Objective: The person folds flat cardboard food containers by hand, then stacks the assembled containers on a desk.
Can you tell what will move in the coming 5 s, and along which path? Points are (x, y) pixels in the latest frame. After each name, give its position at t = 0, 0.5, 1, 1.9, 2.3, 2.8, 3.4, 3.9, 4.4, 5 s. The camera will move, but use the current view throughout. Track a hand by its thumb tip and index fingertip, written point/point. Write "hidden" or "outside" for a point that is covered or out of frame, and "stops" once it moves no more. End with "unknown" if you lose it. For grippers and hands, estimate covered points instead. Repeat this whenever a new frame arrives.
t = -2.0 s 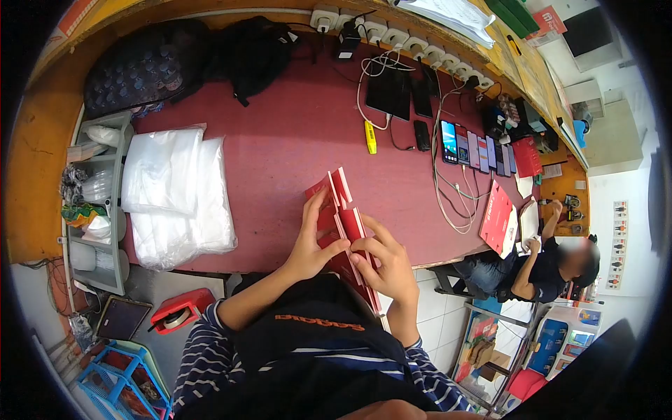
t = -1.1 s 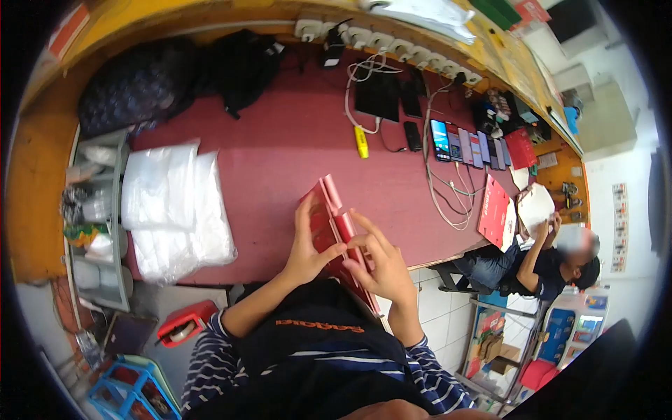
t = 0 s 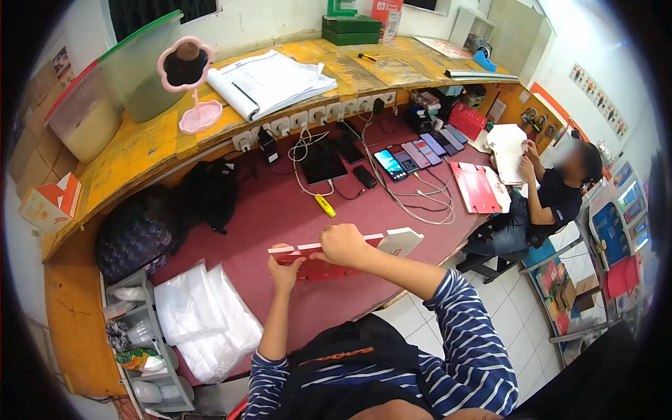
stack of flat red-and-white cardboard box blanks: (336, 262) (345, 256) (356, 251) (337, 279) (336, 284) (321, 283) (307, 277) stops
left hand: (304, 256)/(285, 249) (301, 255)/(290, 249) (285, 282)/(283, 277) (291, 303)/(287, 300) (314, 313)/(301, 313) (296, 310)/(283, 312) (295, 312)/(284, 310) (300, 312)/(299, 312) (299, 314)/(298, 312) (302, 319)/(296, 314)
right hand: (315, 259)/(331, 244) (314, 261)/(332, 242) (314, 279)/(316, 274) (316, 297)/(309, 284) (336, 291)/(342, 280) (329, 322)/(336, 309) (324, 291)/(317, 277) (342, 324)/(343, 295) (348, 297)/(349, 293) (333, 287)/(331, 269)

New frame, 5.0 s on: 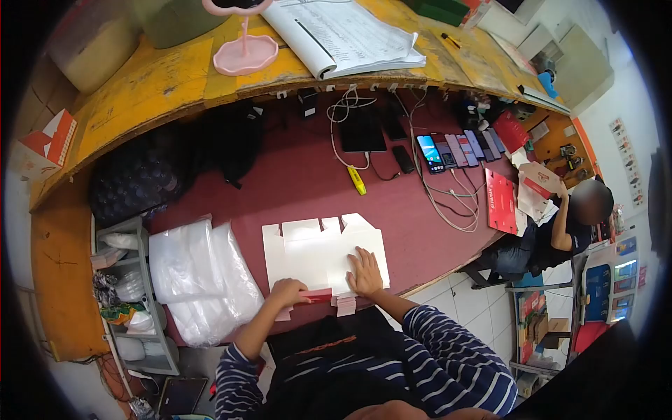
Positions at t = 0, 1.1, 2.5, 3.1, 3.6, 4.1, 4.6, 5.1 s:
stack of flat red-and-white cardboard box blanks: (323, 257) (332, 240) (319, 254) (318, 250) (321, 251) (319, 249) (318, 257) (316, 245)
left hand: (310, 302)/(304, 295) (269, 262)/(275, 256) (316, 288)/(298, 282) (317, 262)/(311, 260) (340, 266)/(325, 274) (330, 267)/(324, 274) (314, 258)/(294, 244) (301, 270)/(290, 276)
right hand: (349, 273)/(351, 254) (377, 272)/(374, 250) (332, 286)/(341, 278) (334, 259)/(334, 242) (354, 299)/(366, 281) (363, 251)/(366, 242) (338, 301)/(336, 282) (345, 281)/(345, 275)

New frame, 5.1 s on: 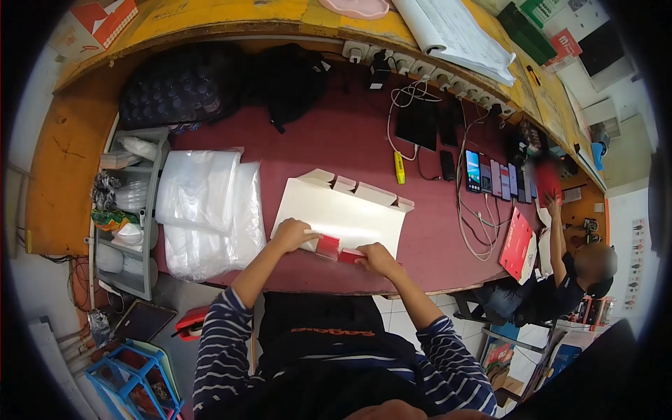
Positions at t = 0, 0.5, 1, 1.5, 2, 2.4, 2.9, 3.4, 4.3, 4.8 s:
stack of flat red-and-white cardboard box blanks: (341, 215) (344, 220) (350, 229) (376, 258) (384, 245) (345, 227) (343, 220) (342, 220) (333, 251) (340, 232)
left hand: (317, 235)/(303, 238) (320, 219)/(314, 191) (363, 270)/(369, 261) (350, 269)/(382, 168) (326, 231)/(325, 226) (301, 279)/(291, 265) (301, 265)/(292, 253) (330, 265)/(326, 249) (332, 250)/(321, 260) (275, 251)/(293, 247)
right hand: (357, 261)/(359, 255) (351, 260)/(351, 255) (415, 260)/(413, 244) (397, 254)/(409, 244) (418, 263)/(432, 250) (359, 280)/(367, 274) (322, 251)/(334, 240) (335, 239)/(339, 226) (369, 269)/(373, 255) (373, 254)/(374, 257)

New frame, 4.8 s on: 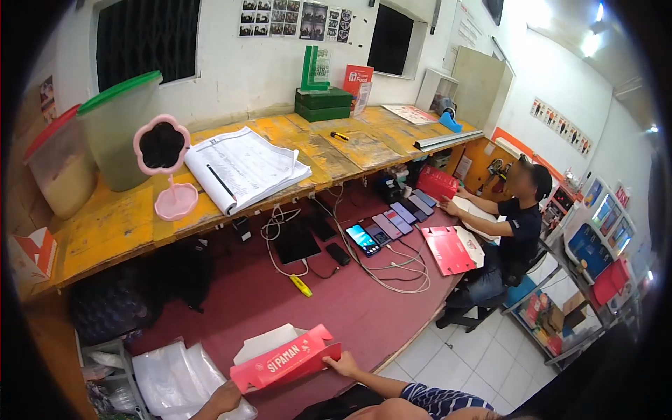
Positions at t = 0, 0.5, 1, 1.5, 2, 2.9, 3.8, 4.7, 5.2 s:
stack of flat red-and-white cardboard box blanks: (284, 359) (279, 360) (277, 355) (265, 337) (276, 335) (285, 326) (322, 337) (344, 331) (344, 331)
left hand: (245, 397)/(255, 388) (259, 383)/(245, 376) (258, 362)/(228, 365) (231, 343)/(220, 339) (253, 368)/(241, 341) (248, 343)/(234, 344) (325, 377)/(320, 368) (299, 355)/(290, 344) (302, 357)/(306, 350)
right hand: (322, 358)/(328, 359) (312, 359)/(331, 366) (309, 358)/(330, 365) (317, 369)/(305, 339) (317, 349)/(318, 345) (317, 351)/(328, 333) (366, 339)/(383, 322) (355, 338)/(355, 332) (319, 347)/(319, 343)

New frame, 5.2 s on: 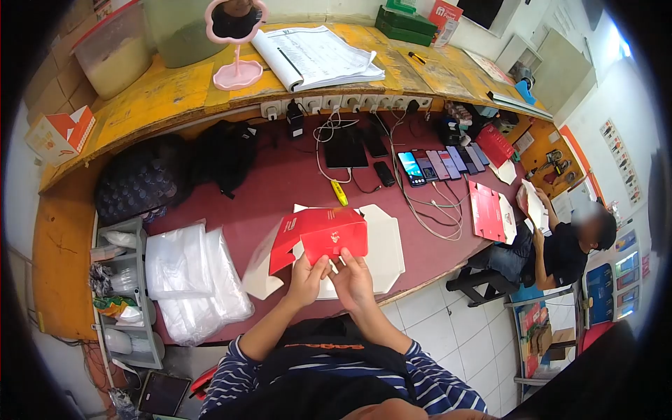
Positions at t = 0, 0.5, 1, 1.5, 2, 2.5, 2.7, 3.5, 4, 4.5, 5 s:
stack of flat red-and-white cardboard box blanks: (370, 252) (370, 252) (370, 252) (370, 252) (370, 252) (370, 252) (370, 252) (370, 252) (394, 214) stops
red-and-white cardboard food box: (313, 239) (363, 224) (330, 271) (360, 278) (329, 241) (338, 248) (319, 241) (316, 229) (258, 226) (253, 232) (253, 232)
flat red SI PAMAN cardboard box blanks: (491, 213) (491, 213) (491, 213) (491, 213) (491, 213) (491, 213) (491, 213) (491, 213) (491, 213) (476, 211) (460, 241)
left hand: (324, 256)/(330, 250) (319, 242)/(320, 225) (271, 240)/(285, 233) (307, 268)/(328, 261) (302, 264)/(301, 254) (296, 266)/(302, 264) (293, 263)/(296, 271) (309, 250)/(308, 259) (253, 252)/(265, 236) (448, 204)/(442, 195) (455, 191)/(444, 184)
right hand: (345, 250)/(345, 246) (344, 260)/(357, 246) (387, 281)/(379, 266) (372, 277)/(377, 269) (347, 276)/(354, 265) (338, 271)/(339, 264) (316, 275)/(327, 265) (332, 236)/(334, 222) (382, 247)/(369, 247) (476, 204)/(484, 203) (494, 252)/(498, 261)

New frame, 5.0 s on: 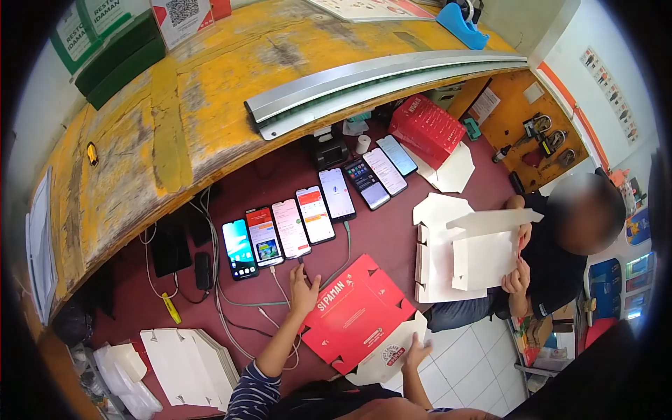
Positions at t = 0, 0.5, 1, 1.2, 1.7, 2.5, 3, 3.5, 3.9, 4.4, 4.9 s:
stack of flat red-and-white cardboard box blanks: (189, 367) (189, 367) (189, 367) (189, 367) (189, 367) (189, 367) (175, 390) (189, 373) (160, 393) stops
red-and-white cardboard food box: hidden hidden hidden hidden hidden hidden hidden hidden (171, 385) (134, 399) outside
flat red SI PAMAN cardboard box blanks: (360, 320) (386, 325) (391, 329) (384, 329) (371, 334) (307, 357) (303, 367) stops
left hand: (318, 277)/(302, 265) (326, 256)/(315, 248) (232, 241)/(219, 244) (233, 238)/(222, 243) (273, 280)/(273, 269) (285, 405)/(282, 390) (152, 393)/(134, 378) (160, 399)/(151, 387) (193, 406)/(194, 400) (142, 419)/(137, 408) outside
right hand: (416, 336)/(427, 340) (434, 358)/(426, 351) (434, 368)/(424, 359) (427, 370)/(423, 361) (420, 374)/(414, 363) (352, 328)/(376, 315) (194, 397)/(192, 392) (220, 391)/(234, 387) (184, 419)/(188, 417) outside outside

